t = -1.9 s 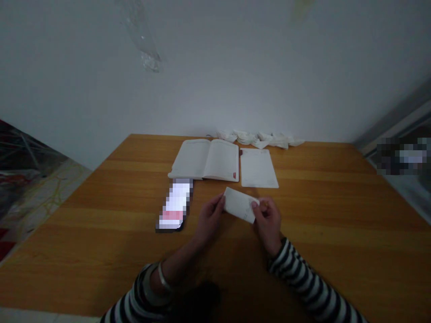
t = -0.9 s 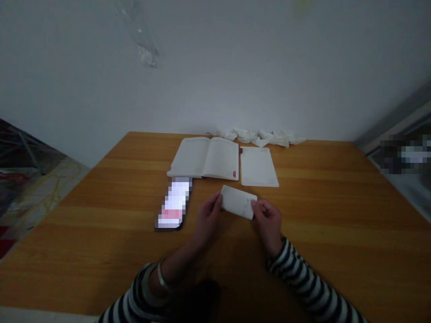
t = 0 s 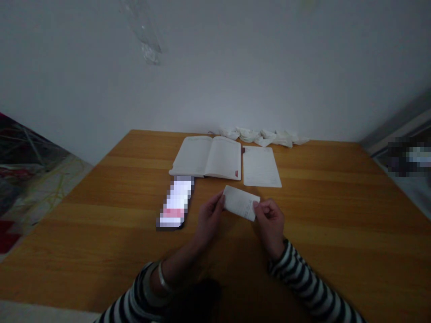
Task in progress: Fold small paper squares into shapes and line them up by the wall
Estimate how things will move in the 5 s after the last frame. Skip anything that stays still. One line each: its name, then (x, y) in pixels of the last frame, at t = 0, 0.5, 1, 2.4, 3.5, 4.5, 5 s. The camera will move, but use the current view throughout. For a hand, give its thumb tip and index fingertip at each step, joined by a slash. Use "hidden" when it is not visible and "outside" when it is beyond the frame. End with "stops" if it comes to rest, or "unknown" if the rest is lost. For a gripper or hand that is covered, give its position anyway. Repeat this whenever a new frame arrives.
small folded white paper: (241, 203) (241, 204) (241, 203) (233, 209) (241, 223) (240, 221) (239, 226)
left hand: (226, 197)/(230, 191) (226, 197)/(229, 190) (226, 196)/(230, 190) (223, 194)/(225, 200) (234, 207)/(226, 210) (234, 200)/(233, 212) (236, 209)/(236, 218)
right hand: (255, 203)/(260, 212) (255, 203)/(259, 213) (255, 203)/(259, 214) (246, 206)/(245, 211) (246, 211)/(252, 226) (246, 209)/(248, 224) (244, 211)/(246, 227)

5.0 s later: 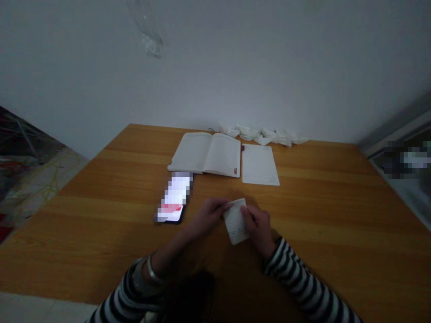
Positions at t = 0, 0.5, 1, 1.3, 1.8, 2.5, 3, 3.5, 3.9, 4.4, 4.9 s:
small folded white paper: (236, 222) (237, 220) (238, 217) (239, 215) (245, 210) (246, 209) (240, 212) (239, 213) (237, 216) (231, 205) (226, 222)
left hand: (234, 206)/(234, 214) (231, 200)/(228, 213) (244, 209)/(240, 208) (238, 205)/(237, 212) (243, 211)/(242, 221) (245, 221)/(242, 223) (239, 207)/(234, 225) (212, 180)/(216, 190) (231, 201)/(233, 199) (231, 198)/(229, 189) (232, 210)/(232, 218)
right hand: (242, 207)/(243, 223) (244, 207)/(247, 223) (246, 207)/(245, 220) (247, 205)/(245, 218) (254, 200)/(252, 214) (254, 200)/(254, 214) (247, 201)/(246, 213) (245, 203)/(242, 215) (242, 205)/(238, 201) (246, 203)/(241, 198) (240, 217)/(237, 216)

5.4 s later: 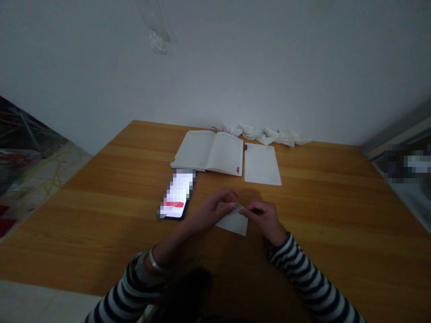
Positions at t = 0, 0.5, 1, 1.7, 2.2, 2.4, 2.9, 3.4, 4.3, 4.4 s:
small folded white paper: (234, 221) (235, 204) (235, 202) (236, 203) (237, 203) (236, 204) (237, 204) (235, 206) (236, 217) (236, 217)
left hand: (236, 205)/(237, 204) (238, 204)/(235, 207) (235, 198)/(226, 206) (234, 196)/(227, 204) (235, 197)/(227, 204) (235, 198)/(228, 204) (235, 197)/(228, 204) (235, 200)/(231, 189) (232, 204)/(234, 209) (233, 204)/(235, 209)
right hand: (239, 211)/(243, 216) (244, 207)/(243, 205) (243, 207)/(244, 204) (246, 202)/(242, 201) (247, 203)/(241, 197) (247, 202)/(241, 204) (249, 202)/(242, 210) (249, 204)/(243, 210) (245, 204)/(244, 214) (244, 204)/(244, 214)

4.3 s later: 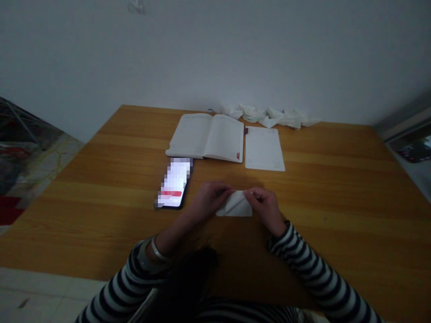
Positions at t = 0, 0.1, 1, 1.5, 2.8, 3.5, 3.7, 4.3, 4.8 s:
small folded white paper: (236, 205) (236, 205) (237, 215) (237, 210) (235, 194) (238, 188) (243, 185) (247, 180) (245, 183)
left hand: (232, 192)/(234, 196) (232, 192)/(234, 197) (239, 200)/(239, 206) (236, 199)/(239, 201) (230, 181)/(227, 189) (231, 190)/(232, 187) (232, 193)/(231, 191) (234, 183)/(234, 187) (239, 188)/(230, 194)
right hand: (245, 192)/(244, 202) (244, 191)/(244, 202) (241, 198)/(242, 204) (241, 198)/(242, 201) (236, 205)/(239, 190) (257, 192)/(251, 191) (257, 195)/(252, 190) (250, 190)/(253, 195) (249, 189)/(252, 196)

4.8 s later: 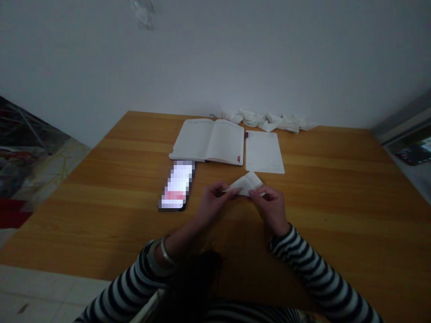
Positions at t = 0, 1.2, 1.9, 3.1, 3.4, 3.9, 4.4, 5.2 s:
small folded white paper: (245, 185) (253, 186) (248, 187) (245, 188) (245, 187) (247, 187) (238, 187) (241, 199)
left hand: (240, 190)/(231, 196) (238, 190)/(242, 195) (243, 193)/(242, 201) (242, 190)/(238, 209) (243, 191)/(239, 209) (241, 192)/(240, 207) (239, 188)/(235, 207) (240, 193)/(238, 207)
right hand: (249, 191)/(252, 197) (254, 190)/(262, 198) (250, 190)/(248, 207) (250, 192)/(251, 213) (248, 191)/(253, 211) (237, 205)/(244, 217) (232, 215)/(241, 229) (250, 192)/(246, 203)

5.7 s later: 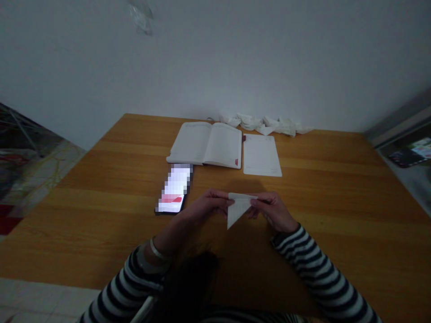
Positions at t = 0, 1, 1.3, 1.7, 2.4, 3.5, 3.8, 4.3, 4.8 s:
small folded white paper: (238, 206) (238, 208) (233, 205) (238, 201) (244, 203) (239, 196) (242, 191) stops
left hand: (234, 204)/(236, 206) (234, 202)/(236, 208) (231, 197)/(235, 200) (234, 203)/(240, 194) (236, 201)/(243, 200) (238, 204)/(235, 204) (237, 196)/(232, 201) (238, 193)/(239, 194) (242, 200)/(239, 190)
right hand: (250, 202)/(242, 200) (237, 204)/(239, 208) (242, 200)/(238, 201) (247, 201)/(242, 192) (248, 205)/(248, 201) (248, 202)/(250, 203) (252, 195)/(260, 206) (246, 194)/(256, 202) (246, 197)/(255, 210)

